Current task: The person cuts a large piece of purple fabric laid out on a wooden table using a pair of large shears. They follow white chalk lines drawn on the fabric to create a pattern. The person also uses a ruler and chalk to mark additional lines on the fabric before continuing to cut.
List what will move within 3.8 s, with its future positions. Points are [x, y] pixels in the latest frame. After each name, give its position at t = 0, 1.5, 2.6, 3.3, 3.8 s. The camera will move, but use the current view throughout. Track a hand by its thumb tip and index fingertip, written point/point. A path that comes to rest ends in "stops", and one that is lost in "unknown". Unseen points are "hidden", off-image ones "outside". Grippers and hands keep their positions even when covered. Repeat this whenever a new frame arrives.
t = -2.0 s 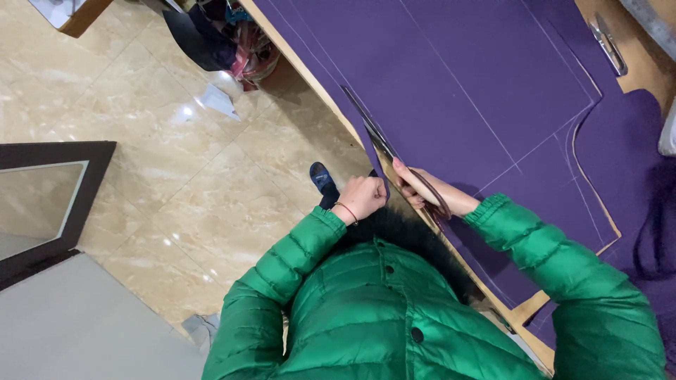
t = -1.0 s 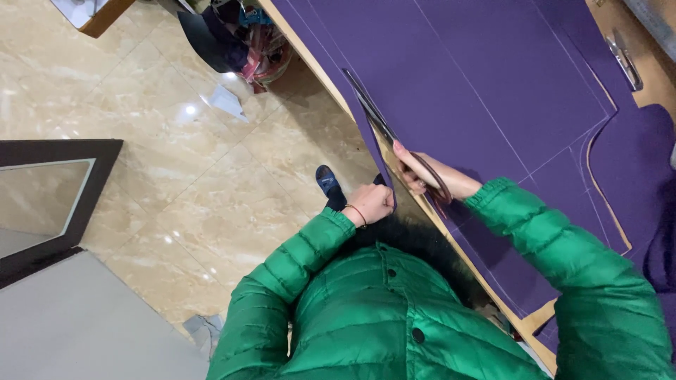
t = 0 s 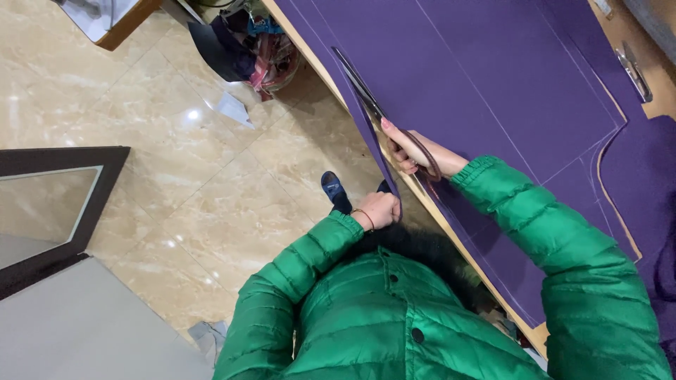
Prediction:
large tailor's shears: [382, 120] [369, 102] [359, 93] [338, 58] [325, 36]
long purple fabric strip: [370, 137] [345, 105] [337, 93] [330, 81] [329, 76]
left hand: [396, 220]/[397, 220] [310, 44]/[303, 45] [319, 61]/[320, 77] stops
right hand: [380, 117]/[391, 149] [371, 102]/[377, 132] [357, 91]/[359, 116] [336, 56]/[345, 85] [322, 37]/[335, 65]

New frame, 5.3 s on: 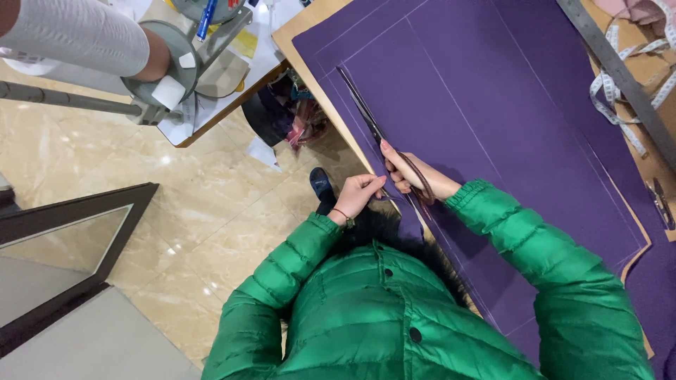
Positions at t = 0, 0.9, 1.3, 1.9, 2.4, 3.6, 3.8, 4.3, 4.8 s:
large tailor's shears: [381, 139] [379, 128] [372, 116] [365, 103] [356, 95] [395, 171] [391, 169] [356, 160] [306, 145]
long purple fabric strip: [390, 191] [390, 187] [390, 186] [390, 185] [386, 183] [274, 83] [274, 115] hidden hidden
left hand: [385, 177]/[384, 188] [386, 177]/[384, 188] [385, 176]/[384, 189] [386, 178]/[383, 190] [380, 178]/[380, 188] [258, 112]/[256, 113] [266, 113]/[253, 109] [296, 63]/[294, 57] [334, 44]/[326, 32]
right hand: [380, 141]/[389, 169] [380, 131]/[385, 155] [373, 118]/[381, 145] [364, 103]/[377, 133] [353, 97]/[371, 125] [401, 173]/[387, 186] [398, 170]/[383, 183] [366, 164]/[351, 178] [321, 153]/[290, 147]

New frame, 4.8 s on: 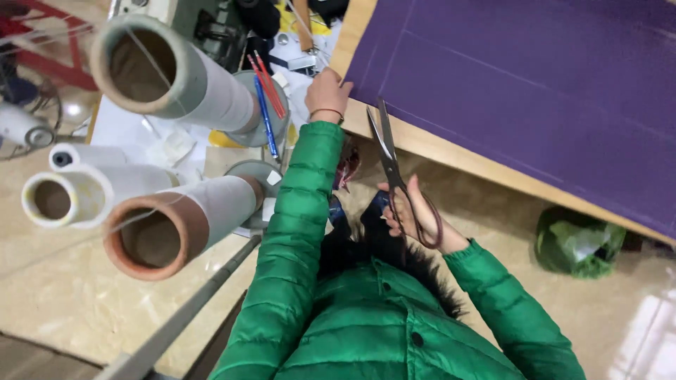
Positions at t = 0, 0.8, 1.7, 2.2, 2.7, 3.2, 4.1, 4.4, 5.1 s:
large tailor's shears: [395, 177] [345, 147] [345, 140] [342, 140] [344, 127] [347, 130] [351, 107] [352, 109] [362, 88]
short purple fabric strip: hidden [359, 58] [361, 55] [359, 51] [362, 51] [363, 53] [364, 51] [364, 47] [368, 44]
left hand: [352, 85]/[339, 81] [346, 79]/[328, 68] [351, 74]/[346, 80] [360, 67]/[338, 90] [355, 79]/[349, 89] [355, 82]/[349, 93] [355, 83]/[346, 95] stops
right hand: [417, 176]/[378, 187] [347, 155]/[330, 149] [344, 150]/[338, 144] [343, 151]/[335, 145] [323, 115]/[332, 127] [331, 135]/[340, 133] [340, 94]/[337, 116] [349, 109]/[335, 137] [363, 87]/[343, 116]

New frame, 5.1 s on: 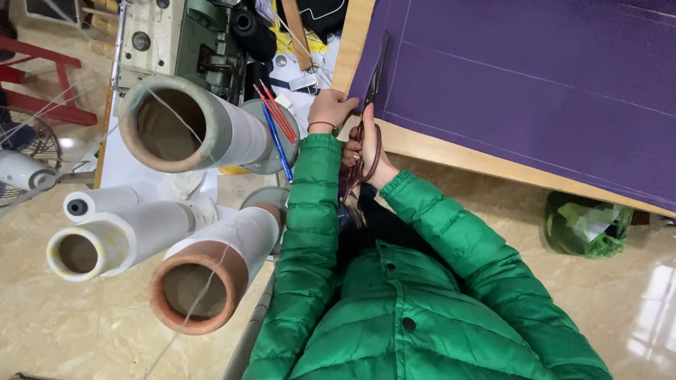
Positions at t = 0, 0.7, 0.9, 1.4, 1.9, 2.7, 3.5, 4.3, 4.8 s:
large tailor's shears: [369, 106] [374, 86] [373, 88] [378, 64] [383, 48] [387, 21] [391, 8] [396, 16] [438, 146]
short purple fabric strip: [367, 58] [369, 50] [367, 53] [367, 53] [368, 50] [367, 43] [367, 43] [365, 50] [366, 111]
left hand: [358, 102]/[352, 111] [353, 104]/[349, 111] [351, 107]/[349, 111] [349, 106]/[345, 111] [348, 107]/[344, 111] [347, 107]/[328, 109] [347, 109]/[328, 110] [346, 110]/[332, 117] [395, 174]/[385, 170]
right hand: [370, 104]/[352, 134] [377, 81]/[358, 113] [378, 82]/[360, 114] [384, 58]/[361, 92] [391, 41]/[366, 77] [398, 18]/[371, 57] [404, 4]/[377, 45] [411, 9]/[391, 53] [455, 150]/[426, 176]

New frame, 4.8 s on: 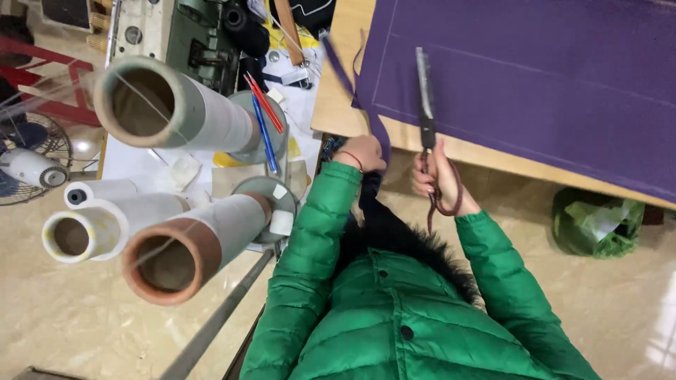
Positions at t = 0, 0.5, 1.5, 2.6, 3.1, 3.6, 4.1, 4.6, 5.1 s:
large tailor's shears: [428, 135] [482, 172] [584, 199] outside outside outside [539, 180] [444, 209] [413, 198]
chalk-marked purple fabric panel: [555, 79] [555, 79] [555, 79] [555, 79] [555, 79] [566, 90] [582, 105] stops
short purple fabric strip: [359, 103] [355, 175] hidden hidden hidden hidden hidden hidden hidden
left hand: [388, 167]/[379, 163] [349, 165]/[343, 166] [397, 108]/[370, 96] [612, 165]/[619, 130] [627, 161]/[634, 126] [639, 170]/[640, 138] [422, 143]/[407, 120] [391, 146]/[388, 128] [397, 143]/[402, 131]
right hand: [444, 139]/[417, 166] [497, 185]/[462, 200] [596, 208]/[564, 219] outside outside unknown

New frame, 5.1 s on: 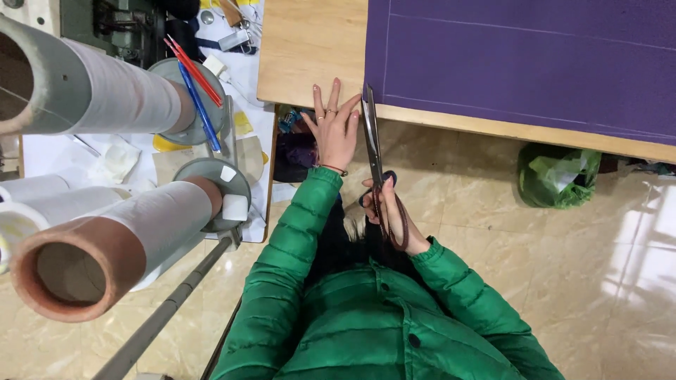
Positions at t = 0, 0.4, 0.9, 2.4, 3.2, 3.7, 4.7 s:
large tailor's shears: [377, 169] [368, 167] [362, 167] [371, 177] [370, 171] [366, 166] [366, 164]
left hand: [357, 111]/[362, 96] [355, 111]/[362, 94] [355, 114]/[363, 95] [360, 97]/[364, 100] stops
right hand: [392, 178]/[364, 183] [380, 174]/[354, 183] [371, 176]/[345, 185] [383, 186]/[354, 198] [379, 179]/[354, 188] [367, 175]/[350, 186] [364, 174]/[350, 185]

